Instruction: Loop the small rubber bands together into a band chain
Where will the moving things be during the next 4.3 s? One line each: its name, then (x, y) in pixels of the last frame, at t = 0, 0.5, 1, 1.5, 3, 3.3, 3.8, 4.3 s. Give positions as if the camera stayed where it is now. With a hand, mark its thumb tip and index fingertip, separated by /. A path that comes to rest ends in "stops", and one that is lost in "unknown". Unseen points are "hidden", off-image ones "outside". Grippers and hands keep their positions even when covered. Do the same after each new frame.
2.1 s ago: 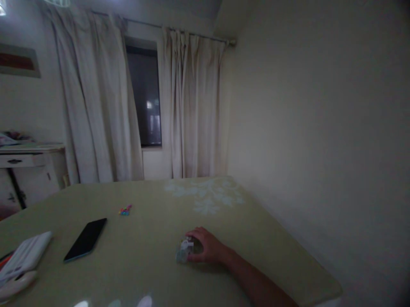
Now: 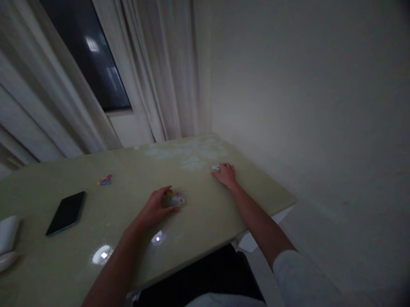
clear plastic box: (175, 199) (166, 191) (173, 193) (164, 190) (143, 185) (151, 183) (150, 185) (162, 183)
pile of pastel rubber bands: (175, 199) (166, 192) (176, 192) (174, 191) hidden (180, 182) (169, 184) hidden
left hand: (175, 205)/(172, 187) (167, 194)/(165, 179) (164, 196)/(175, 184) (160, 190)/(155, 175) (154, 186)/(133, 175) (157, 185)/(142, 178) (147, 180)/(139, 179) (160, 186)/(155, 180)
right hand: (212, 172)/(216, 164) (172, 198)/(171, 187) (171, 198)/(172, 186) (170, 198)/(171, 186) (170, 190)/(169, 186) (175, 188)/(176, 179) (167, 191)/(163, 182) (183, 199)/(179, 199)

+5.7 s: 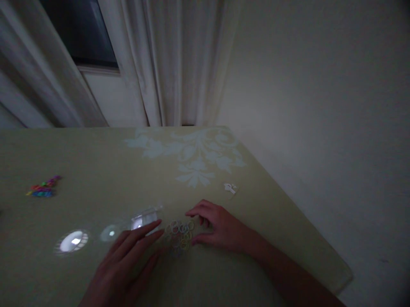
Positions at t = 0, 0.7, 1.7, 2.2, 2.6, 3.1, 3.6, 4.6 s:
pile of pastel rubber bands: (180, 235) (179, 235) (179, 237) (182, 235) (183, 235) (179, 229) (173, 228) (173, 228)
left hand: (154, 254)/(164, 230) (171, 242)/(181, 235) (157, 231)/(156, 208) (160, 237)/(174, 229) (159, 237)/(173, 229) (162, 240)/(172, 240) (163, 241)/(168, 242) (170, 245)/(176, 237)
right hand: (188, 250)/(184, 218) (179, 235)/(179, 237) (186, 234)/(181, 219) (187, 230)/(182, 229) (188, 228)/(188, 227) (183, 267)/(184, 256) (184, 251)/(185, 249) (183, 239)/(187, 241)

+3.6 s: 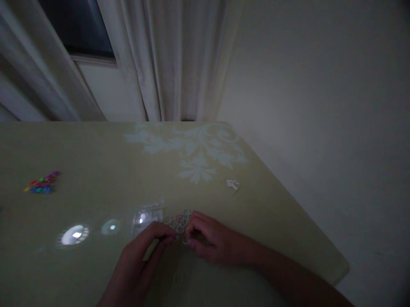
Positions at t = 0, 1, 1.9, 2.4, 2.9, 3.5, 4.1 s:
bunch of blue and green rubber bands: hidden (180, 237) (178, 239) (177, 245) (178, 244) (180, 249) (174, 249)
left hand: (167, 237)/(172, 238) (174, 241)/(180, 233) (171, 243)/(177, 236) (171, 242)/(177, 240) (171, 244)/(177, 242) (175, 248)/(183, 240) (170, 246)/(177, 242)
right hand: (189, 246)/(189, 244) (188, 235)/(191, 237) (193, 212)/(192, 213) (190, 217)/(188, 217) (192, 222)/(193, 218) (194, 235)/(196, 234) (193, 219)/(192, 219)

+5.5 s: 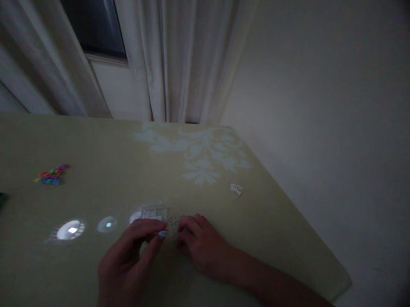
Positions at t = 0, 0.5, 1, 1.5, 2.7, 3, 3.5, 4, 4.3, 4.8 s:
bunch of blue and green rubber bands: (163, 234) (181, 246) (168, 236) (169, 236) (170, 235) (177, 239) (183, 246) (177, 243) (178, 242) (181, 245)
left hand: (160, 234)/(162, 230) (174, 246)/(184, 239) (166, 236)/(169, 234) (166, 236)/(169, 233) (167, 235)/(171, 231) (172, 238)/(180, 235) (179, 246)/(186, 240) (175, 242)/(178, 241) (177, 240)/(179, 242) (175, 242)/(184, 238)
right hand: (176, 250)/(175, 244) (187, 244)/(188, 247) (188, 229)/(189, 227) (194, 224)/(190, 223) (196, 226)/(196, 224) (197, 229)/(196, 228) (190, 245)/(190, 247) (201, 212)/(199, 212) (198, 220)/(198, 218) (197, 229)/(199, 230)

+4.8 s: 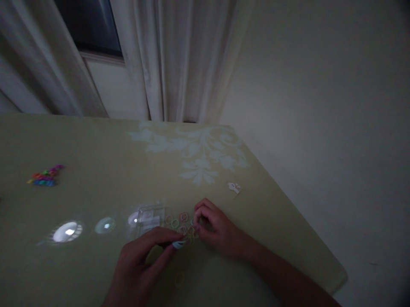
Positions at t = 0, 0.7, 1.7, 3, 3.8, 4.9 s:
bunch of blue and green rubber bands: (179, 245) (172, 239) (171, 237) (176, 238) (177, 240) (184, 252)
left hand: (173, 242)/(182, 238) (166, 240)/(172, 233) (164, 237)/(172, 231) (169, 239)/(177, 233) (171, 243)/(177, 233) (177, 252)/(187, 245)
right hand: (195, 228)/(197, 229) (184, 233)/(183, 228) (186, 246)/(186, 238) (184, 242)/(185, 240) (201, 237)/(202, 232) (187, 254)/(191, 252)

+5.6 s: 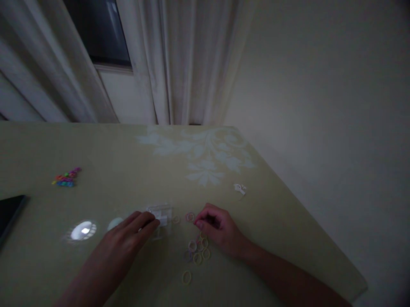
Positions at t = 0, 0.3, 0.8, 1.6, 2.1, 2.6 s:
left hand: (136, 233)/(159, 226) (138, 237)/(160, 229) (141, 236)/(162, 225) (163, 233)/(169, 232) (171, 242)/(181, 234) (177, 254)/(192, 245)
right hand: (195, 222)/(197, 225) (195, 221)/(195, 223) (192, 230)/(190, 228) (192, 250)/(189, 245) (192, 248)/(190, 242) (190, 245)/(191, 243)

